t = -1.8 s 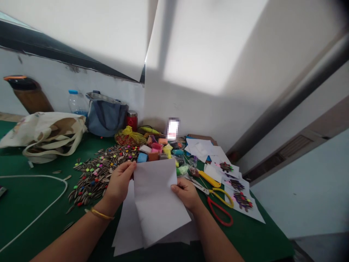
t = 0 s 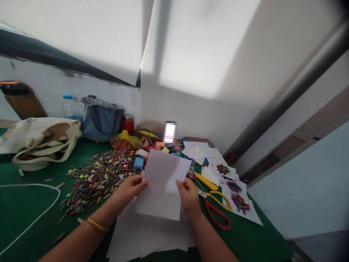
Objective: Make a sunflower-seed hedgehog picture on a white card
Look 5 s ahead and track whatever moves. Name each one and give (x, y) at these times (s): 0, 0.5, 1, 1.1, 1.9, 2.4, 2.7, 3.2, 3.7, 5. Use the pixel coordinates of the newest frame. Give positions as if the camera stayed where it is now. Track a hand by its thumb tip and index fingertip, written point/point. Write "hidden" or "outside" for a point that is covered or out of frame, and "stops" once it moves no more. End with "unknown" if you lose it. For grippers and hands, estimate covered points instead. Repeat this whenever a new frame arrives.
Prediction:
white paper sheet: (161, 185) (155, 191) (149, 239) (147, 241) (149, 243) (160, 228) (155, 239) (164, 223) (156, 242) (154, 178)
left hand: (149, 183)/(150, 184) (144, 178)/(143, 179) (145, 215)/(145, 223) (144, 219)/(146, 226) (147, 216)/(148, 224) (138, 193)/(138, 200) (152, 200)/(156, 193) (139, 189)/(141, 193) (156, 206)/(157, 204) (145, 181)/(147, 173)
right hand: (178, 181)/(176, 184) (171, 190)/(168, 191) (167, 199)/(162, 190) (162, 215)/(156, 208) (156, 215)/(156, 216) (174, 199)/(176, 206) (165, 204)/(166, 207) (176, 196)/(178, 203) (163, 209)/(165, 210) (166, 188)/(167, 187)

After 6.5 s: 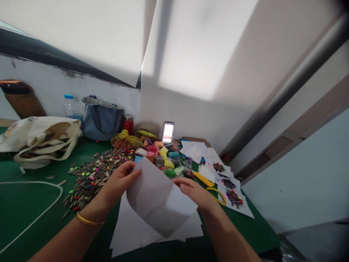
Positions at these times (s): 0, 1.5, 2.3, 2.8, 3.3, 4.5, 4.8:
white paper sheet: (159, 198) (151, 196) (173, 182) (152, 163) (137, 160) (130, 158) (133, 159)
scissors with red and yellow handles: (214, 195) (214, 195) (214, 195) (209, 198) (215, 206) (175, 221) (175, 220)
left hand: (141, 170)/(138, 171) (141, 181)/(143, 183) (165, 188)/(168, 185) (148, 170)/(146, 166) (136, 169)/(135, 164) (129, 167)/(128, 163) (132, 168)/(130, 163)
right hand: (178, 185)/(169, 185) (195, 193)/(189, 190) (190, 190)/(183, 187) (219, 213)/(210, 193) (214, 214)/(210, 193) (181, 221)/(161, 219) (182, 218)/(161, 217)

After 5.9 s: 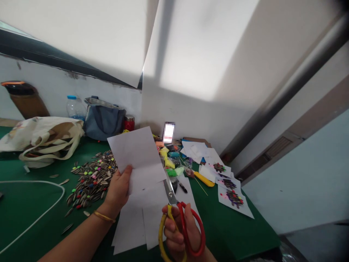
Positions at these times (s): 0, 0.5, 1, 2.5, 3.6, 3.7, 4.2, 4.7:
white paper sheet: (137, 159) (141, 162) (149, 169) (151, 171) (155, 174) (154, 173) (153, 172) (159, 180)
scissors with red and yellow handles: (175, 211) (175, 210) (178, 207) (179, 205) (181, 206) (182, 205) (181, 205) (185, 205)
left hand: (132, 166)/(132, 162) (136, 168)/(136, 163) (141, 172)/(142, 168) (145, 173)/(145, 168) (147, 176)/(148, 172) (147, 176)/(147, 171) (145, 175)/(144, 173) (153, 180)/(153, 178)
right hand: (186, 202)/(165, 209) (190, 202)/(163, 209) (191, 199)/(167, 205) (192, 198)/(170, 202) (196, 199)/(175, 207) (197, 199)/(176, 206) (194, 198)/(178, 207) (194, 196)/(176, 205)

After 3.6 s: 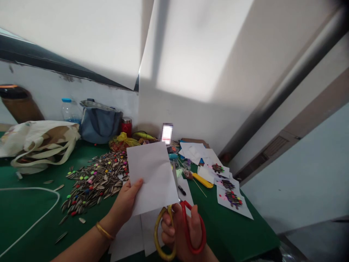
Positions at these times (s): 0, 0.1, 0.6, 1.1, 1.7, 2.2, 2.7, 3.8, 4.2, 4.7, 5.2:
white paper sheet: (153, 177) (151, 176) (150, 176) (156, 183) (156, 181) (157, 184) (160, 186) (152, 177) (137, 165) stops
scissors with red and yellow handles: (179, 210) (180, 210) (179, 209) (183, 209) (183, 205) (185, 205) (187, 201) (205, 193) (209, 207) (215, 209) (215, 209)
black clay packet: (172, 190) (172, 190) (172, 190) (172, 190) (172, 190) (172, 190) (172, 190) (172, 190) (172, 190) (168, 192) (172, 177)
left hand: (144, 179)/(145, 175) (144, 180)/(144, 175) (142, 179)/(141, 176) (150, 183)/(151, 181) (149, 183)/(149, 180) (150, 185)/(151, 182) (152, 187)/(153, 185) (145, 181)/(146, 177) (132, 173)/(133, 167) stops
right hand: (194, 203)/(173, 211) (195, 202)/(174, 210) (192, 201)/(176, 211) (192, 199)/(174, 209) (193, 198)/(177, 204) (194, 201)/(176, 204) (197, 194)/(172, 196) (202, 191)/(200, 191) (214, 215)/(209, 201) (173, 195)/(168, 186) (177, 181)/(171, 177)

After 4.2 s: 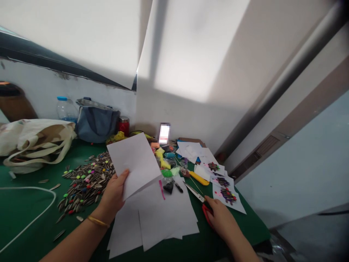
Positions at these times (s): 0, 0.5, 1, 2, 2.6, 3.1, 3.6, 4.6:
white paper sheet: (135, 164) (132, 163) (134, 164) (163, 175) (177, 165) (176, 166) (168, 172) (182, 166)
white paper half-sheet: hidden hidden hidden hidden (160, 200) (159, 210) stops
black clay packet: (168, 187) (166, 189) (170, 175) hidden hidden hidden hidden hidden
left hand: (130, 171)/(131, 166) (129, 170)/(129, 164) (129, 171)/(130, 166) (151, 189)/(153, 185) (156, 224)/(157, 202) (149, 199)/(149, 192) (142, 182)/(143, 180) (152, 207)/(153, 194)
right hand: (209, 211)/(205, 198) (170, 193)/(165, 185) (174, 180)/(169, 175) (173, 176)/(170, 174) (182, 170)/(180, 168) (181, 171)/(179, 168) (176, 174)/(173, 172) (183, 170)/(181, 168)

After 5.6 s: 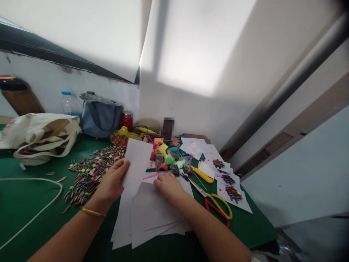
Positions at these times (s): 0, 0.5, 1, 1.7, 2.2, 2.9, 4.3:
white paper sheet: (136, 167) (161, 200) (162, 196) stops
black pen: hidden hidden (184, 176) (189, 174) (170, 174) (171, 173) (171, 176)
left hand: (133, 163)/(131, 163) (156, 195)/(159, 192) (161, 221)/(169, 202) (160, 217)/(168, 198) (161, 214)/(168, 196) (156, 210)/(160, 188) (146, 203)/(152, 189)
right hand: (159, 187)/(156, 187) (173, 178)/(170, 175) (189, 180)/(188, 177) (196, 175)/(189, 172) (183, 166)/(184, 168) (181, 166)/(182, 170) (181, 168)/(180, 170)

